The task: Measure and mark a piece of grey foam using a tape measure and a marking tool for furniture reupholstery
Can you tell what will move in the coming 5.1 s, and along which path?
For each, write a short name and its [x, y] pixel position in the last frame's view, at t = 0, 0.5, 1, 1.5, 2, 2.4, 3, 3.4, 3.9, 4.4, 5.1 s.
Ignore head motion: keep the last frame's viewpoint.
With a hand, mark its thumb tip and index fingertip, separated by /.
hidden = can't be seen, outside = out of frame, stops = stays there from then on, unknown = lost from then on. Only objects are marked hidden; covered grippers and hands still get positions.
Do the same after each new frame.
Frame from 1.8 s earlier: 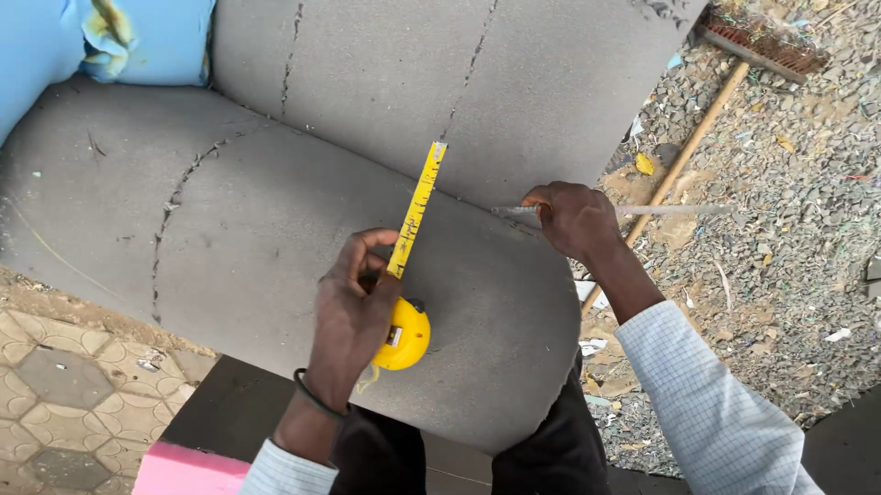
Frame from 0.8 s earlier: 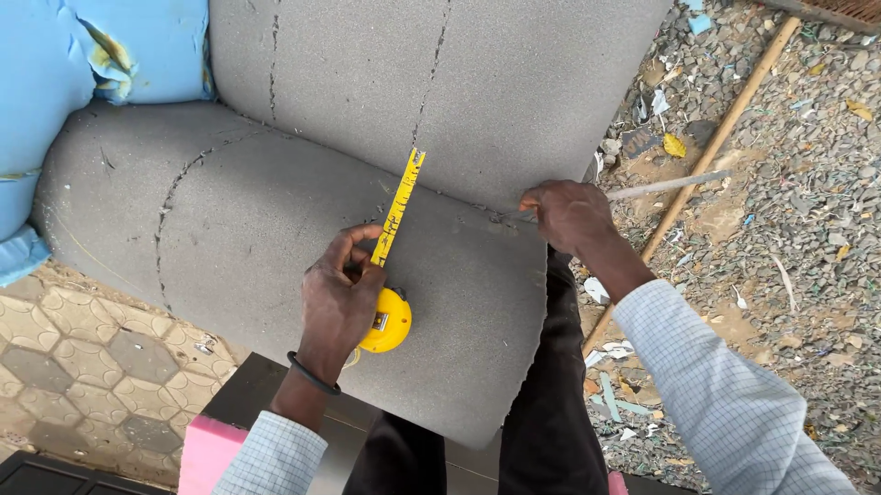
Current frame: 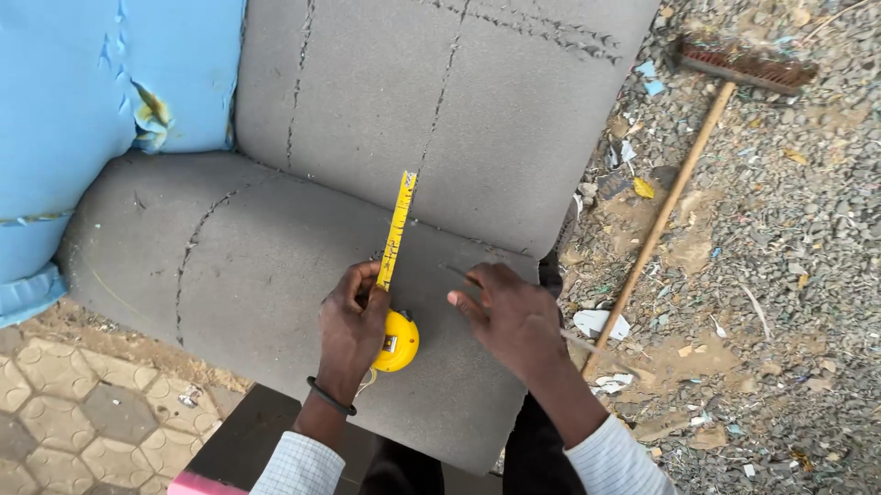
yellow tape measure: [395, 341] [390, 359] [351, 362] [375, 377] [386, 373] [376, 357] [397, 377] [451, 356] [530, 360] [606, 298] [562, 269]
thin metal hacksaw blade: [530, 312] [459, 309] [492, 418] [502, 411] [497, 394] [485, 435] [466, 475] [476, 446] [579, 389] [635, 338] [596, 307]
left hand: [378, 291]/[386, 271] [379, 307]/[386, 291] [346, 311]/[353, 303] [365, 324]/[374, 319] [367, 317]/[372, 318] [361, 303]/[366, 303] [387, 325]/[401, 323] [446, 296]/[455, 297] [457, 257]/[477, 259] [454, 151]/[461, 145] [387, 162]/[394, 159]
right hand: [453, 293]/[469, 283] [415, 313]/[429, 297] [427, 350]/[451, 370] [441, 337]/[458, 355] [433, 345]/[454, 355] [441, 392]/[455, 402] [449, 400]/[438, 396] [456, 382]/[479, 349] [524, 375]/[547, 345] [600, 303]/[604, 274] [559, 273]/[559, 252]

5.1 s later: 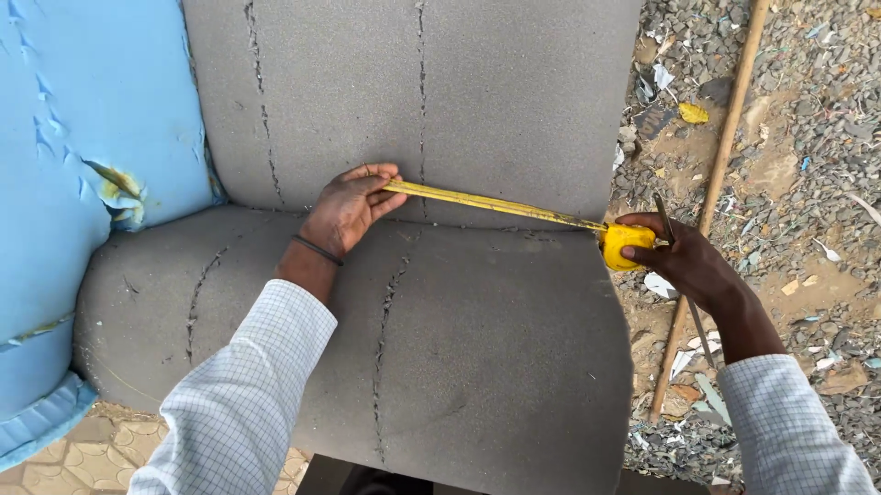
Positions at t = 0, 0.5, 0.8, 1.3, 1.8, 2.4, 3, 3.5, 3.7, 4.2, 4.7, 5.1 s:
yellow tape measure: [628, 246] [623, 250] [627, 257] [629, 258] [631, 262] [625, 258] [628, 263] [628, 282] [640, 248] [637, 254] [635, 257] [620, 264]
thin metal hacksaw blade: [684, 282] [659, 227] [666, 237] [694, 258] [688, 255] [666, 213] [639, 219] [598, 230] [552, 233] [513, 219] [512, 223] [508, 235]
left hand: [388, 176]/[394, 171] [377, 208]/[374, 207] [331, 207]/[328, 206] [323, 217]/[332, 211] [312, 217]/[324, 218] [299, 214]/[316, 217] [221, 201]/[242, 207] [220, 200]/[236, 191] [223, 202]/[233, 193] [233, 201]/[243, 193] [239, 203]/[237, 205] [228, 188]/[228, 193]
right hand: [624, 251]/[616, 225] [624, 254]/[610, 231] [627, 261]/[612, 239] [631, 262]/[618, 239] [634, 267]/[620, 246] [622, 242]/[618, 231] [599, 241]/[593, 233] [547, 241]/[541, 235] [505, 239]/[511, 245] [461, 220]/[477, 230] [463, 219]/[475, 233] [460, 229]/[469, 239]

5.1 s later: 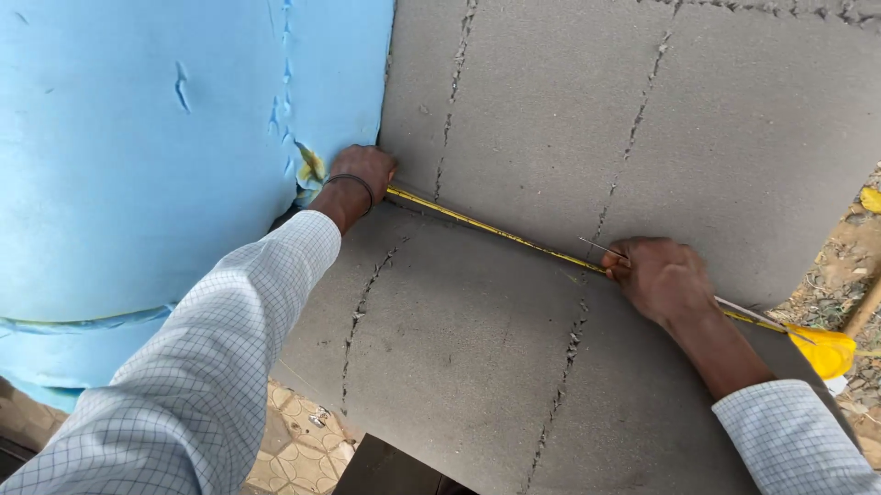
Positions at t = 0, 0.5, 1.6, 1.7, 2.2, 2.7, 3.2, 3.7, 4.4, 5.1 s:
thin metal hacksaw blade: [681, 286] [650, 283] [534, 179] [555, 127] [601, 143] [607, 119] [562, 228] [475, 201] [477, 195] [710, 235]
left hand: [385, 172]/[382, 176] [385, 187]/[382, 190] [384, 199]/[384, 209] [386, 201]/[384, 209] [380, 202]/[379, 208] [377, 209]/[377, 209] [372, 198]/[377, 195] stops
right hand: [624, 266]/[630, 278] [583, 270]/[570, 270] [502, 157]/[505, 168] [574, 100]/[537, 132] [604, 159]/[587, 183] [612, 145]/[612, 108] [546, 227]/[530, 216] [454, 203]/[432, 197] [457, 199]/[434, 190] [693, 239]/[640, 239]

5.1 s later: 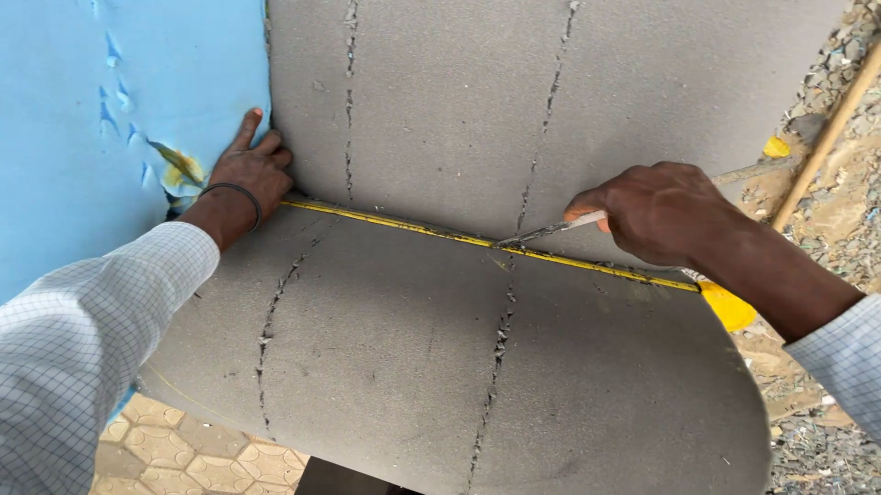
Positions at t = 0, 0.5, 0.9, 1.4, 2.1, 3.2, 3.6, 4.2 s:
yellow tape measure: [730, 305] [724, 303] [724, 303] [705, 298] [637, 272] outside outside outside
thin metal hacksaw blade: [633, 208] [744, 243] [838, 273] [813, 342] [746, 394] outside outside outside
left hand: [278, 190]/[280, 190] [269, 193]/[270, 194] [270, 186]/[273, 188] [273, 180]/[276, 186] [250, 165]/[255, 164] [734, 261]/[744, 267] outside outside
right hand: [617, 213]/[566, 216] [741, 243]/[701, 242] outside/[823, 266] [851, 350]/[799, 330] [751, 412]/[738, 386] outside outside outside

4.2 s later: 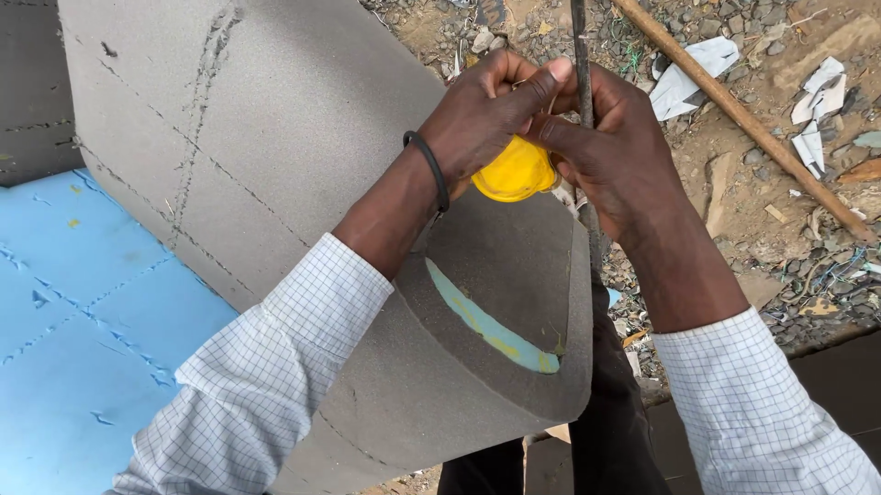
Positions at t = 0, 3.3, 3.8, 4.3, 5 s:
yellow tape measure: [515, 169] hidden [355, 328] [361, 328] [378, 301]
thin metal hacksaw blade: [585, 110] [572, 91] [544, 127] [521, 160] [522, 152]
right hand: [520, 120]/[540, 103] [551, 75]/[546, 87] [512, 121]/[534, 111] [493, 148]/[507, 142] [505, 147]/[508, 143]

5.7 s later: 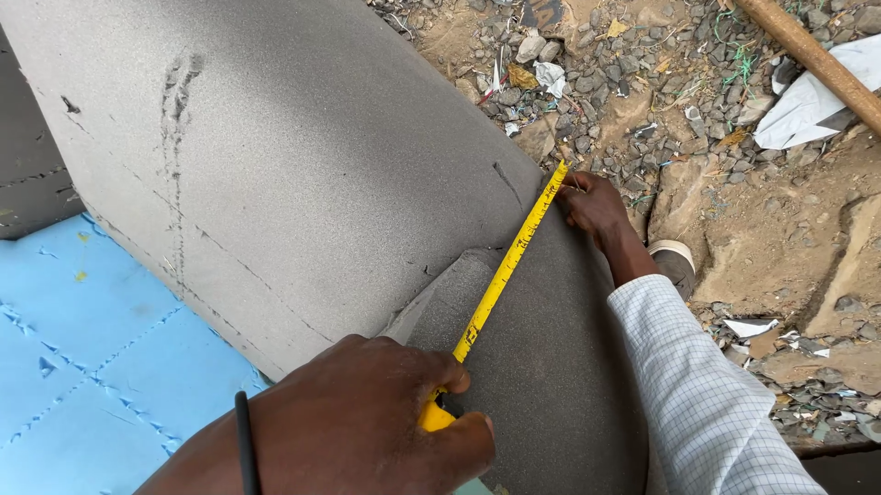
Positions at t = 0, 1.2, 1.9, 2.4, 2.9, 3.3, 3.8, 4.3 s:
yellow tape measure: [436, 414] [421, 408] [422, 381] [439, 384] [448, 396] [462, 414] [454, 382] [488, 424]
thin metal hacksaw blade: [575, 190] [559, 186] [558, 186] [557, 188] [555, 187] [557, 186] stops
left hand: [482, 431]/[463, 403] [457, 434]/[447, 417] [452, 405]/[450, 367] [465, 409]/[453, 370] [463, 415]/[417, 402] [478, 424]/[413, 399] [448, 392]/[417, 379] [477, 422]/[445, 382]
right hand: [559, 185]/[554, 184] [538, 189]/[542, 182] stops

